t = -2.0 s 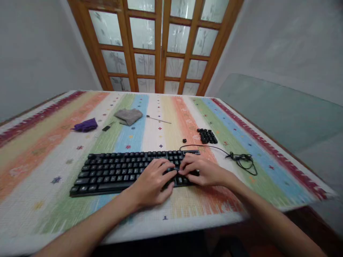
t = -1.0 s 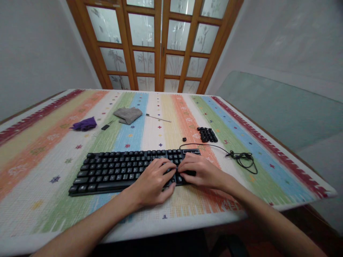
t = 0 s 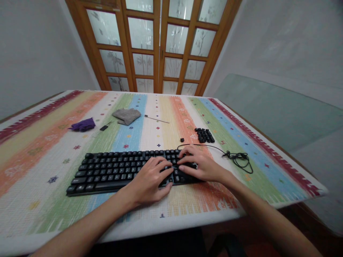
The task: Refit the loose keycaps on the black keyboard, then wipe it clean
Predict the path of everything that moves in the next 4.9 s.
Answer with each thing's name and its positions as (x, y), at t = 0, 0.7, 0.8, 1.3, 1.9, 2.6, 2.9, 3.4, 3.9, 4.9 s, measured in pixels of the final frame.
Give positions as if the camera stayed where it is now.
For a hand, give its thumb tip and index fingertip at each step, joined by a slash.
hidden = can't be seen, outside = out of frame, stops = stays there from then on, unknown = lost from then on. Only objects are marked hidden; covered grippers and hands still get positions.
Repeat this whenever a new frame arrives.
black keycap: (182, 140) (182, 138) (180, 143) (171, 179) hidden hidden hidden hidden hidden hidden
black keycap: (196, 130) (196, 130) (196, 130) (196, 130) (196, 130) (196, 130) (196, 130) (196, 130) (195, 129) (193, 143)
left hand: (171, 183)/(177, 173) (169, 182)/(174, 172) (169, 181)/(174, 172) (169, 183)/(174, 172) (168, 184)/(175, 171) (172, 185)/(172, 158) (175, 183)/(173, 158) (175, 185)/(173, 158) (175, 185)/(174, 158) (179, 166)/(179, 149)
right hand: (181, 168)/(178, 166) (182, 139)/(182, 139) (180, 144)/(180, 143) (173, 183)/(174, 185) (173, 184)/(174, 187) (175, 188)/(171, 186) (201, 147)/(197, 146) (202, 130)/(200, 131) (198, 129)/(195, 131) (195, 146)/(193, 141)

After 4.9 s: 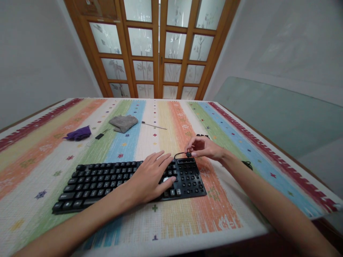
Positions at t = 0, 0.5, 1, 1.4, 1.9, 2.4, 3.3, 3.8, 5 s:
black keycap: (189, 153) (181, 164) (181, 164) (181, 164) (181, 164) hidden hidden hidden hidden
black keycap: hidden hidden hidden hidden hidden hidden (194, 133) (184, 166) (185, 164)
left hand: (174, 179)/(175, 159) (176, 170)/(180, 164) (176, 172)/(182, 165) (176, 172)/(181, 166) (176, 173)/(182, 165) (180, 177)/(184, 168) (182, 177)/(182, 168) (181, 178)/(184, 170) (181, 173)/(186, 165)
right hand: (192, 157)/(190, 150) (182, 167)/(182, 164) (184, 167)/(181, 166) (183, 167)/(179, 167) (184, 167)/(181, 161) (192, 151)/(189, 152) (195, 134)/(194, 132) (187, 168)/(185, 167) (190, 167)/(187, 163)

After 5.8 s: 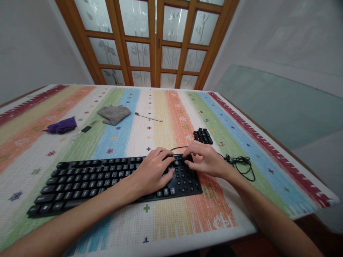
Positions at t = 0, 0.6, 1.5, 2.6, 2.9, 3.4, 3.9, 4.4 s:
left hand: (174, 169)/(178, 162) (174, 169)/(178, 163) (176, 171)/(184, 164) (176, 172)/(179, 172) (176, 172)/(179, 173) (180, 183)/(184, 172) (181, 183)/(182, 172) (181, 182)/(176, 182)
right hand: (186, 161)/(184, 160) (183, 164)/(179, 165) (183, 162)/(180, 161) (183, 159)/(184, 160) (181, 160)/(183, 161) (207, 130)/(203, 130) (203, 128)/(199, 130) (200, 127)/(197, 128)

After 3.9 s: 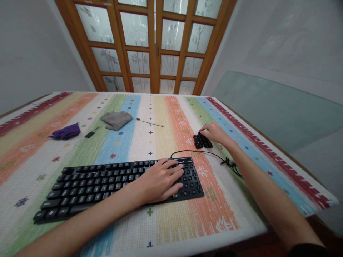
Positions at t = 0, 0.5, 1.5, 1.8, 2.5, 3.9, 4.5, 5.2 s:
black keycap: (200, 133) (199, 132) (187, 163) stops
black keycap: hidden hidden hidden hidden hidden (204, 133) (203, 132) (195, 152)
left hand: (183, 186)/(184, 175) (183, 185)/(178, 186) (177, 172)/(174, 173) (176, 172)/(176, 171) (176, 170)/(177, 167) (187, 169)/(182, 162) (177, 168)/(181, 163) (175, 167)/(181, 167)
right hand: (202, 132)/(199, 134) (200, 131)/(197, 132) (190, 166)/(187, 163) (191, 168)/(189, 166) (195, 162)/(190, 162) (207, 133)/(203, 133) (202, 130)/(200, 132) (193, 150)/(189, 151)

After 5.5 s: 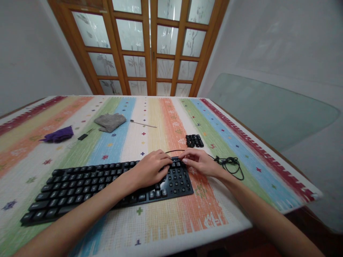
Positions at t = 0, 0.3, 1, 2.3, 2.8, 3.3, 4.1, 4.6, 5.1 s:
left hand: (169, 168)/(174, 167) (169, 167)/(174, 167) (169, 168)/(174, 167) (168, 169)/(175, 165) (169, 169)/(175, 165) (169, 170)/(170, 161) (171, 184)/(174, 168) (157, 181)/(162, 168) (156, 181)/(161, 171)
right hand: (183, 161)/(179, 161) (182, 164)/(180, 164) (183, 167)/(182, 167) (186, 166)/(183, 162) (186, 166)/(184, 167) (182, 167)/(179, 155) (192, 140)/(189, 140) (192, 135)/(189, 136) (189, 133)/(188, 133)

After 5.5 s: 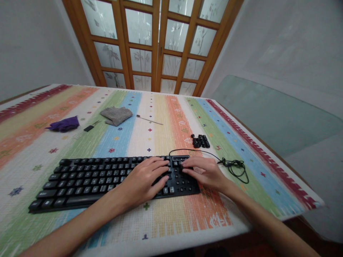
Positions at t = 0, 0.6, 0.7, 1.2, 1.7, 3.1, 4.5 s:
black keycap: (192, 136) (192, 136) (192, 136) (192, 136) (192, 136) (184, 138) (177, 166)
left hand: (167, 178)/(173, 171) (167, 180)/(174, 172) (167, 180)/(174, 172) (166, 180)/(172, 172) (168, 181)/(174, 173) (168, 188)/(173, 183) (169, 186)/(174, 178)
right hand: (185, 171)/(181, 169) (186, 172)/(181, 173) (186, 173)/(181, 174) (186, 172)/(181, 173) (182, 172)/(183, 177) (185, 137)/(181, 136) (183, 170)/(176, 170)

